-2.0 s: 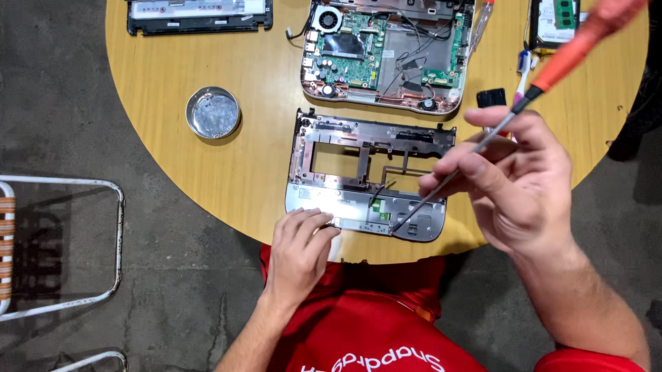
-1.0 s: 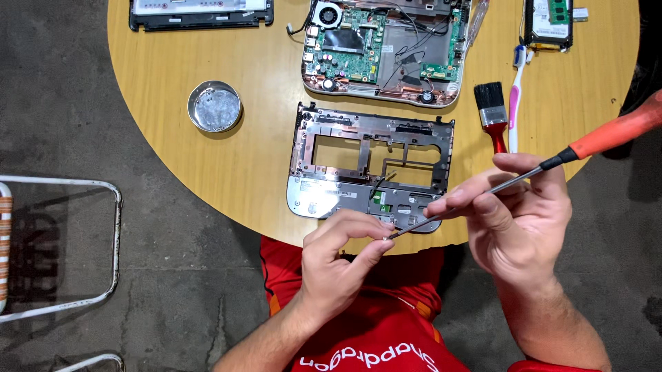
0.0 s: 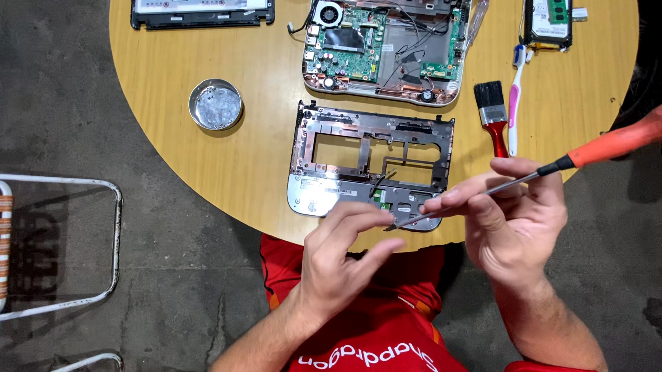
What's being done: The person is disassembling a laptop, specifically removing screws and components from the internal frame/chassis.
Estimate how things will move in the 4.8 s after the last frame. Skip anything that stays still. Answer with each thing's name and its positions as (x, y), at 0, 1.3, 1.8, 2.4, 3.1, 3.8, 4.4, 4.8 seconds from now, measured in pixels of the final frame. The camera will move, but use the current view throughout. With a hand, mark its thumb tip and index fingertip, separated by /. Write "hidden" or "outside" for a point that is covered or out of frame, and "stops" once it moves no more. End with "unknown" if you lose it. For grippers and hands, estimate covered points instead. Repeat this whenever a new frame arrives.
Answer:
orange-handled screwdriver: (540, 174) (481, 48) (524, 4) (508, 18) (488, 34) (496, 62) (496, 65) (502, 84)
laptop palmrest frame: (369, 165) (375, 197) (379, 177) (378, 182) (380, 185) (384, 198) (371, 198) (366, 202)
left hand: (401, 243)/(383, 216) (345, 235)/(331, 229) (345, 204)/(324, 191) (319, 191)/(332, 200) (333, 204)/(333, 211) (346, 234)/(317, 221) (332, 235)/(284, 199) (307, 233)/(259, 207)
right hand: (481, 197)/(495, 164) (448, 107)/(448, 70) (479, 57)/(484, 26) (472, 66)/(476, 40) (453, 85)/(456, 56) (472, 100)/(472, 77) (470, 102)/(475, 76) (487, 100)/(489, 80)

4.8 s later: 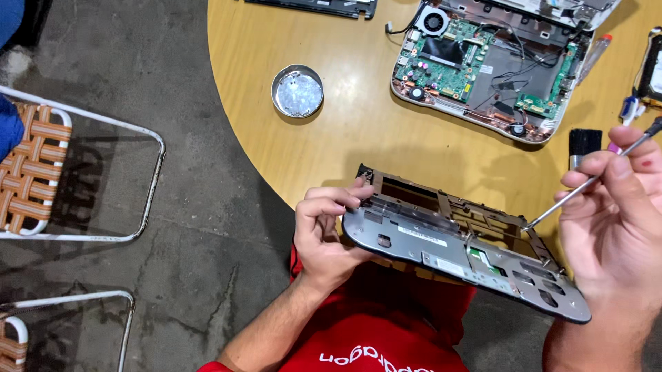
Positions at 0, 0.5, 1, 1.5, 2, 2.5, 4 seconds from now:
orange-handled screwdriver: (636, 144) (622, 163) (626, 179) outside outside outside (490, 212)
laptop palmrest frame: (458, 236) (452, 230) (461, 249) (470, 247) (474, 245) (473, 244) (431, 199)
left hand: (386, 251)/(341, 212) (365, 231)/(347, 210) (353, 248)/(350, 236) (415, 270)/(404, 257) (413, 253)/(418, 257) (412, 248)/(419, 261) (376, 237)/(380, 235)
right hand: (613, 158)/(617, 135) (623, 159)/(626, 139) (655, 160)/(654, 135) (655, 153)/(657, 131) (652, 155)/(654, 128) (646, 156)/(647, 129) (459, 228)/(470, 209)

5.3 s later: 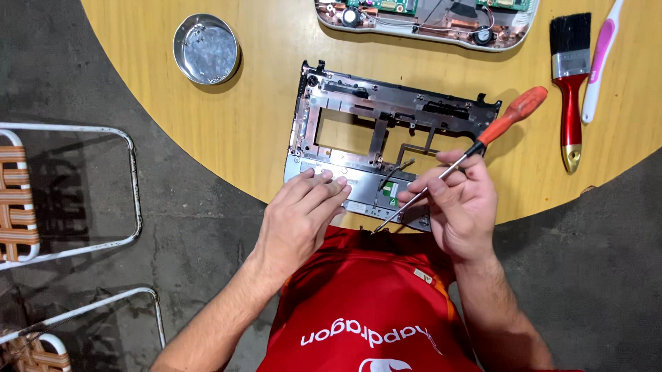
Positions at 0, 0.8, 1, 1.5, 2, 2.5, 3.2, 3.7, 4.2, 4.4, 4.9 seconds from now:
orange-handled screwdriver: (464, 157) (465, 145) (471, 146) (471, 144) (467, 144) (467, 143) (469, 143) (558, 140) (547, 156) (501, 147) (501, 144)
laptop palmrest frame: (387, 146) (387, 146) (387, 146) (387, 146) (387, 146) (387, 146) (386, 143) (381, 174) (383, 168) (383, 141) (387, 128)
left hand: (348, 206)/(350, 192) (354, 206)/(353, 181) (357, 218)/(343, 184) (356, 223)/(346, 196) (356, 221)/(346, 197) (353, 220)/(338, 198) (348, 218)/(340, 197) (338, 230)/(340, 229) (347, 240)/(352, 243) (342, 220)/(346, 223) (343, 206)/(343, 206)
right hand: (436, 182)/(445, 157) (437, 173)/(446, 146) (444, 171)/(452, 145) (443, 171)/(452, 145) (440, 171)/(447, 146) (439, 170)/(447, 145) (441, 170)/(448, 145) (510, 175)/(520, 147) (504, 187)/(519, 160) (471, 176)/(479, 157) (468, 173)/(477, 153)

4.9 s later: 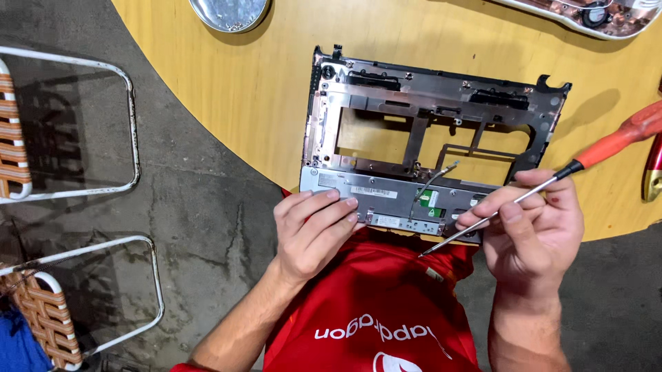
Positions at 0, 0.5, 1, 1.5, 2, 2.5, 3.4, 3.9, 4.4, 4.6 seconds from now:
orange-handled screwdriver: (555, 178) (552, 177) (549, 177) (547, 178) (548, 178) (542, 178) stops
left hand: (356, 217)/(357, 218) (369, 219)/(361, 205) (369, 219)/(359, 208) (368, 220)/(361, 216) (363, 241)/(365, 226) (354, 246)/(362, 226) (341, 241)/(370, 219) (347, 238)/(374, 222) (355, 237)/(373, 221) (347, 234)/(372, 220)

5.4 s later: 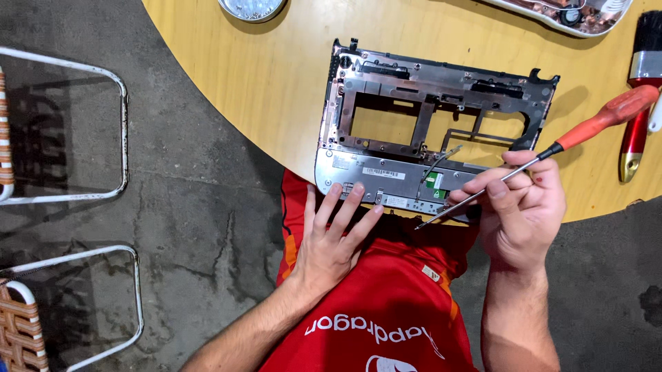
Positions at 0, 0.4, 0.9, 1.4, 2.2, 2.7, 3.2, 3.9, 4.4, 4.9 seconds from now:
orange-handled screwdriver: (538, 158) (539, 159) (538, 158) (538, 158) (535, 158) (538, 158) (541, 157) (550, 156) stops
left hand: (362, 224)/(378, 207) (358, 227)/(376, 204) (364, 221)/(376, 201) (362, 224)/(371, 202) (367, 221)/(375, 204) (367, 216)/(372, 203) (358, 200)/(380, 195) (362, 197)/(381, 193) (372, 203)/(380, 194) (369, 204)/(363, 189)
right hand: (496, 180)/(509, 165) (497, 180)/(509, 166) (496, 180)/(510, 165) (497, 180)/(510, 165) (496, 179)/(509, 164) (497, 179)/(511, 163) (500, 180)/(511, 163) (512, 177)/(521, 160) stops

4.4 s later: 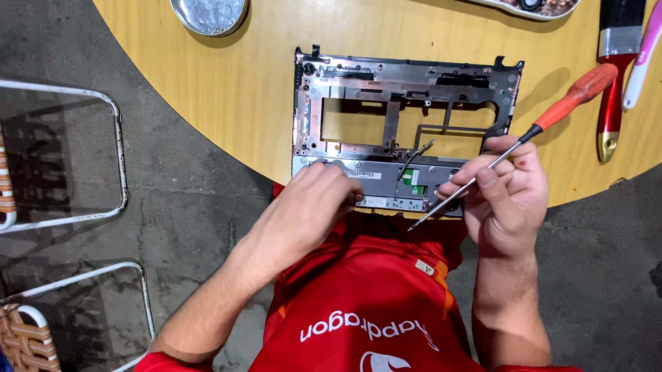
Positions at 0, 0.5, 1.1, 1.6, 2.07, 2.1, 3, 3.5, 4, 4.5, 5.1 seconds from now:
orange-handled screwdriver: (519, 143) (520, 141) (516, 142) (509, 145) (504, 146) (504, 147) (511, 147) (509, 146) (513, 147) (483, 198) (546, 224)
left hand: (347, 205)/(354, 195) (342, 206)/(335, 192) (351, 198)/(340, 182) (350, 199)/(337, 188) (349, 200)/(338, 190) (349, 200)/(339, 190) (342, 201)/(352, 195) (337, 197)/(354, 194) (345, 202)/(336, 193) (344, 203)/(338, 198) (342, 209)/(336, 206)
right hand: (482, 168)/(492, 149) (484, 167)/(495, 147) (478, 167)/(493, 146) (471, 170)/(485, 150) (467, 172)/(480, 150) (468, 172)/(480, 150) (474, 172)/(488, 152) (473, 175)/(484, 153) (474, 173)/(488, 154) (429, 200)/(451, 182) (481, 208)/(511, 203)

